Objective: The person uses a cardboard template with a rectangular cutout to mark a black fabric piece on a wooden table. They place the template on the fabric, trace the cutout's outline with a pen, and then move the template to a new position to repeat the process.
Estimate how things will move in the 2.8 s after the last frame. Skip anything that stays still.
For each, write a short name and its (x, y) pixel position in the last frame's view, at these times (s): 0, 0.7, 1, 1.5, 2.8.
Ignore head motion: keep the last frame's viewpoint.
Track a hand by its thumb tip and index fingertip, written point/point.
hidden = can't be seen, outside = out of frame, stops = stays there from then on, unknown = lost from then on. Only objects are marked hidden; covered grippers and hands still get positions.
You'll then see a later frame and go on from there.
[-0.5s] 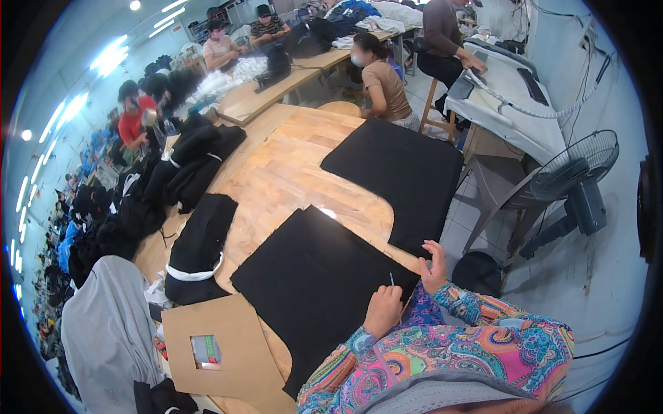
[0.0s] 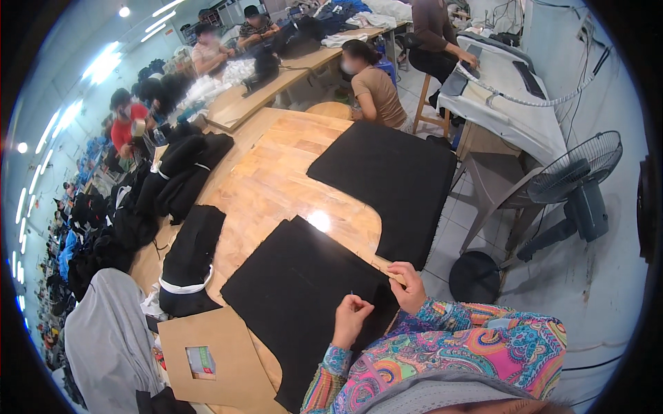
black fabric piece: (300, 292) (300, 300) (301, 301) (293, 297) (302, 101)
blue-tipped marking pen: (352, 296) (335, 299) (331, 298) (313, 352) (222, 176)
left hand: (371, 306)/(363, 304) (352, 304)/(341, 304) (353, 303)/(343, 303) (328, 355)/(322, 348) (236, 160)/(234, 164)
right hand: (393, 281)/(390, 272) (388, 305)/(382, 305) (376, 309)/(372, 299) (346, 288)/(342, 281) (354, 27)/(352, 24)

